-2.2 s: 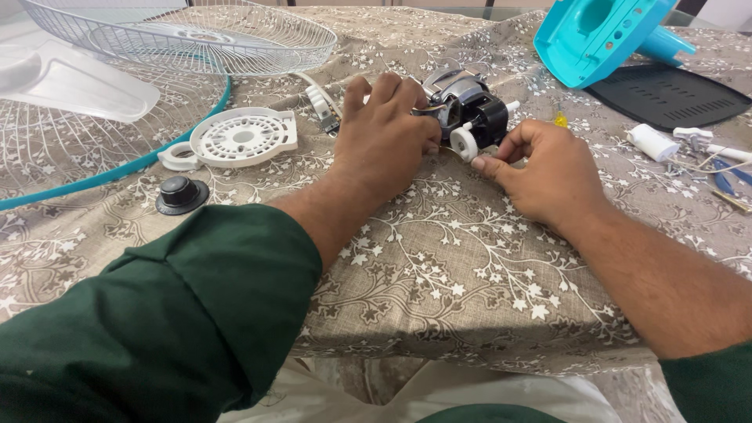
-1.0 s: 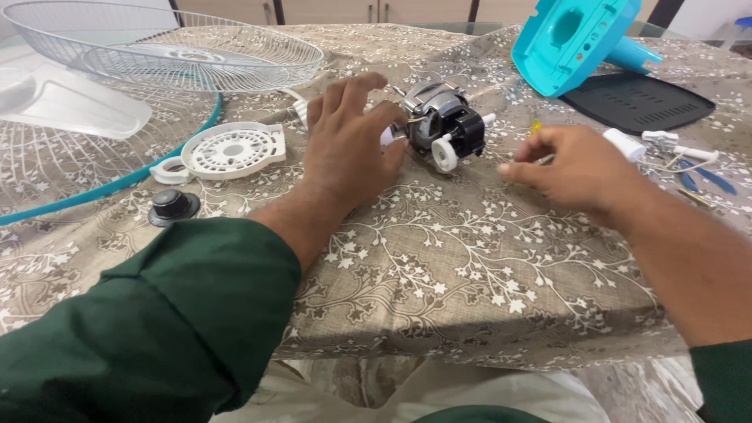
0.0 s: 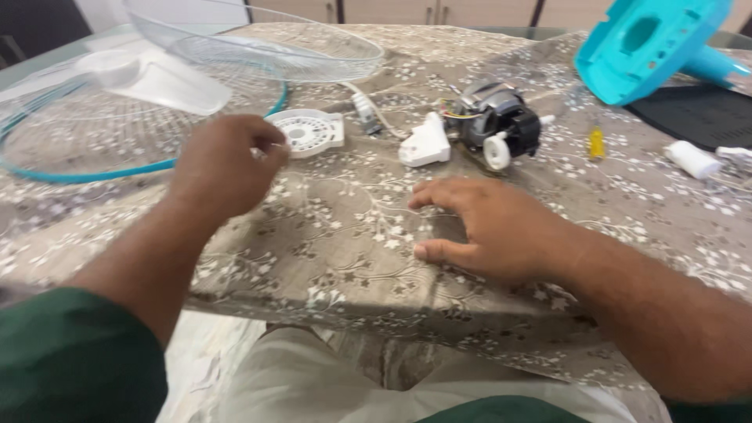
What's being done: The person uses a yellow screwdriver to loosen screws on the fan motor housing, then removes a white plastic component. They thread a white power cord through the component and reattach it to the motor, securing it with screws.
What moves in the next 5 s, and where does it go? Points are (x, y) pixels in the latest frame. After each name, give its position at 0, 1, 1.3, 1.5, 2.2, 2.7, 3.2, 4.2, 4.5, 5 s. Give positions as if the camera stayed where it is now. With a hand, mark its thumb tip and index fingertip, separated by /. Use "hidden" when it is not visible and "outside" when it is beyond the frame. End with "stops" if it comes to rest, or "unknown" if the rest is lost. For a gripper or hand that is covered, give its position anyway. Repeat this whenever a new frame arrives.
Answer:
small metal screw: hidden hidden hidden hidden (434, 166) (462, 157) (457, 159) (468, 148) (474, 153) (474, 153)
left hand: (287, 153)/(280, 144) (273, 200)/(262, 194) (267, 197)/(261, 190) (265, 206)/(258, 202) (432, 170)/(423, 174) (453, 158)/(452, 157) (448, 159)/(440, 155) (406, 153)/(389, 138) (318, 173)/(321, 135) (274, 32)/(269, 26)
right hand: (420, 253)/(412, 203) (365, 256)/(360, 206) (367, 257)/(359, 206) (369, 258)/(360, 208) (438, 186)/(427, 175) (467, 164)/(453, 154) (463, 167)/(456, 157) (481, 149)/(473, 153) stops

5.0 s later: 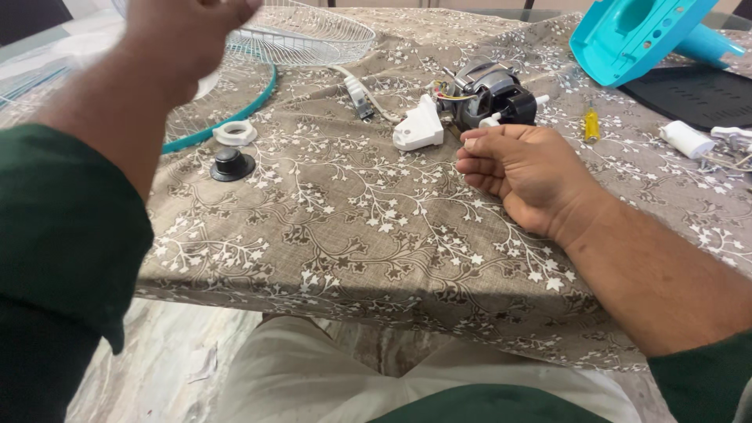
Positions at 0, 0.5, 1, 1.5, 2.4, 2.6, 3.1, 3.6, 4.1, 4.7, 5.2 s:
small metal screw: (463, 141) (457, 146) (465, 148) (504, 146) (488, 129) (483, 123) (466, 114) hidden hidden hidden (489, 129)
left hand: (253, 16)/(248, 11) (378, 119)/(377, 107) (458, 148)/(459, 148) (501, 141)/(499, 152) (483, 130)/(483, 144) (477, 120)/(479, 133) (461, 109)/(467, 120) (462, 115)/(463, 131) (462, 119)/(464, 138) (463, 124)/(469, 136) (484, 126)/(485, 128)
right hand: (473, 141)/(465, 140) (467, 148)/(461, 145) (472, 148)/(467, 142) (516, 144)/(522, 143) (708, 162)/(736, 134) (696, 145)/(723, 123) (677, 158)/(670, 151) (571, 177)/(566, 164) (577, 171)/(575, 148) (568, 184)/(572, 177) (590, 194)/(582, 162)

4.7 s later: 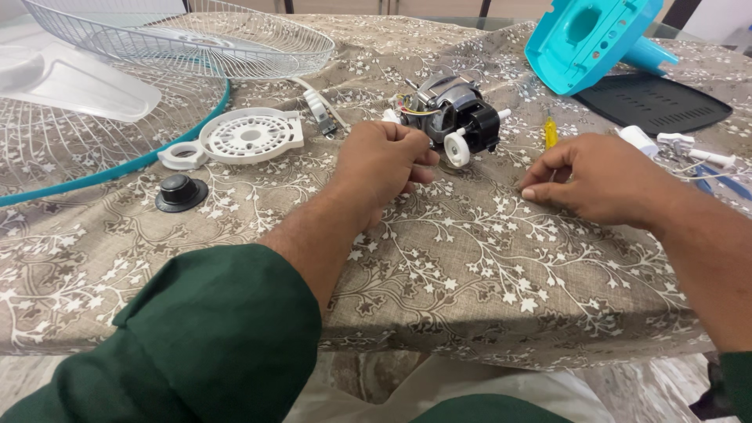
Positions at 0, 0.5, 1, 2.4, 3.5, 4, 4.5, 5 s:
curved brass link strip: (451, 172) hidden hidden hidden (438, 155) (431, 135) (438, 148) (427, 134)
small metal screw: hidden (447, 146) (449, 150) hidden hidden hidden hidden (396, 105)
left hand: (422, 142)/(428, 154) (443, 143)/(444, 145) (441, 150)/(446, 149) (418, 145)/(412, 152) (414, 136)/(408, 135) (427, 144)/(426, 140) (425, 146)/(421, 142) (391, 116)/(392, 113)
right hand: (525, 197)/(528, 190) (545, 206)/(537, 175) (472, 170)/(468, 165) (440, 198)/(450, 150) (450, 162)/(456, 185) (444, 156)/(444, 146) (449, 156)/(448, 144) (455, 157)/(447, 143)

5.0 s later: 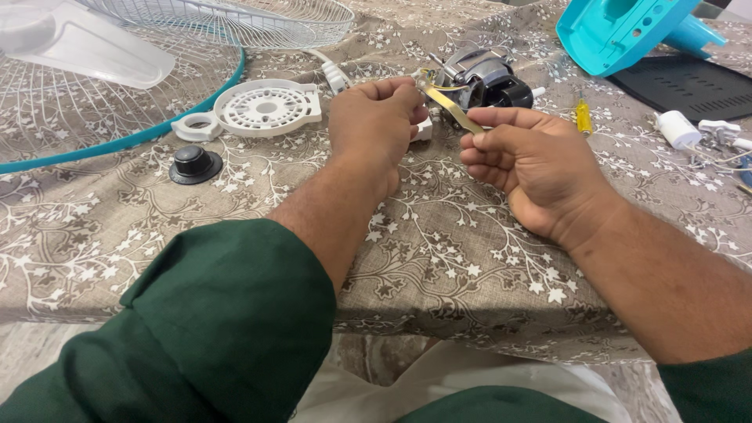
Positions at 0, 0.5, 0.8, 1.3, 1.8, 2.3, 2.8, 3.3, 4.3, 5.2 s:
curved brass link strip: (452, 109) (462, 90) (465, 100) (466, 115) (469, 119) (449, 112) (431, 120) (439, 115) (423, 115) hidden
small metal screw: (421, 78) hidden hidden hidden hidden hidden hidden (419, 76) (410, 51) hidden
left hand: (415, 89)/(416, 86) (417, 92)/(418, 90) (457, 117)/(446, 112) (460, 122)/(451, 118) (467, 131)/(454, 127) (407, 97)/(392, 82) (411, 98)/(399, 87) (423, 87)/(411, 71) (413, 62)/(426, 85) (459, 145)/(459, 148)
right hand: (481, 135)/(473, 120) (494, 113)/(491, 107) (493, 121)/(487, 101) (480, 128)/(471, 107) (485, 120)/(483, 114) (479, 118)/(486, 109) (448, 157)/(450, 143) (457, 152)/(464, 132) (463, 150)/(469, 131) (485, 147)/(520, 79)

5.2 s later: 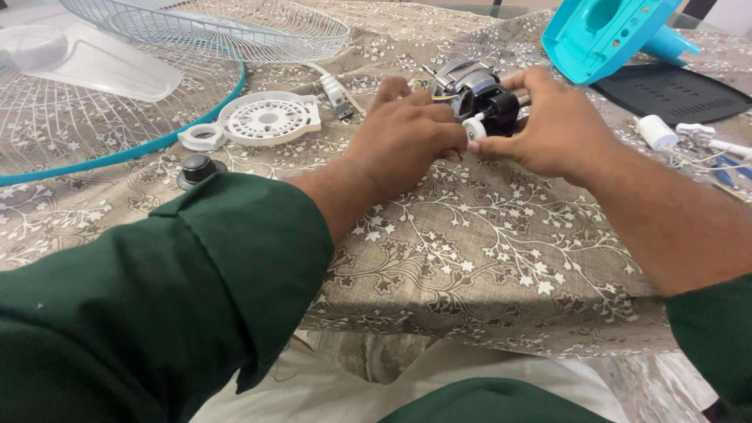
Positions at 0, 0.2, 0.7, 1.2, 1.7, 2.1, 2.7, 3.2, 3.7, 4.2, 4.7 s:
white plastic neck bracket: (417, 134) (417, 134) (417, 134) (417, 134) (452, 141) (441, 118) (430, 98) (422, 116) (437, 147) (443, 162) (443, 162)
curved brass link strip: hidden hidden hidden hidden (402, 130) (399, 137) (390, 135) (382, 139) (384, 127) (453, 153) (471, 159)
left hand: (454, 152)/(454, 154) (451, 149)/(455, 156) (480, 159)/(491, 170) (403, 43)/(401, 51) (408, 86)/(411, 110) (403, 98)/(415, 111) (394, 98)/(410, 115) (393, 98)/(405, 116) (397, 73)/(407, 88) (462, 108)/(454, 127) (458, 120)/(461, 133)
right hand: (479, 153)/(511, 88) (483, 148)/(511, 92) (521, 132)/(551, 84) (510, 118)/(524, 117) (451, 169)/(481, 149) (461, 151)/(460, 109) (462, 158)/(452, 114) (478, 168)/(454, 110) (481, 159)/(475, 149) (479, 113)/(469, 115) (483, 118)/(475, 116)

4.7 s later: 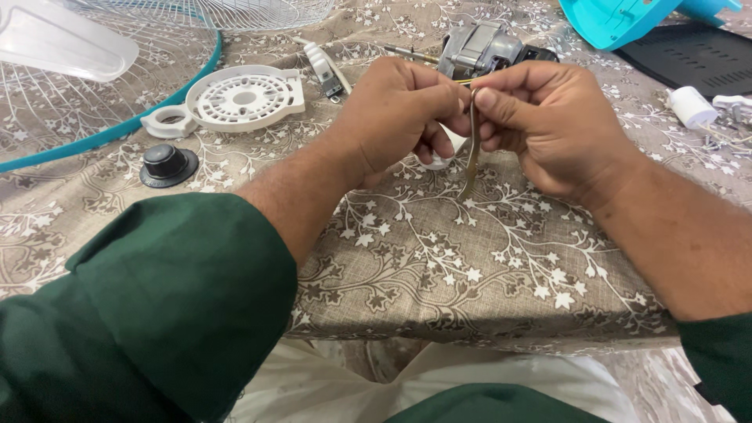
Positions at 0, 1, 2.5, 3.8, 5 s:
grey and black fan motor: (491, 52) (515, 64) (507, 49) (502, 66) (535, 53)
white plastic neck bracket: (442, 150) (423, 57) (395, 52) (423, 87) (439, 104)
curved brass link strip: (474, 143) (609, 42) (606, 70) (499, 111) (527, 85)
left hand: (459, 98)/(462, 114) (433, 54)/(430, 61) (392, 11)/(407, 40) (400, 74)/(419, 94) (442, 131)/(445, 81)
right hand: (488, 95)/(478, 92) (616, 16)/(612, 23) (631, 17)/(624, 32) (493, 82)/(481, 93) (506, 111)/(502, 102)

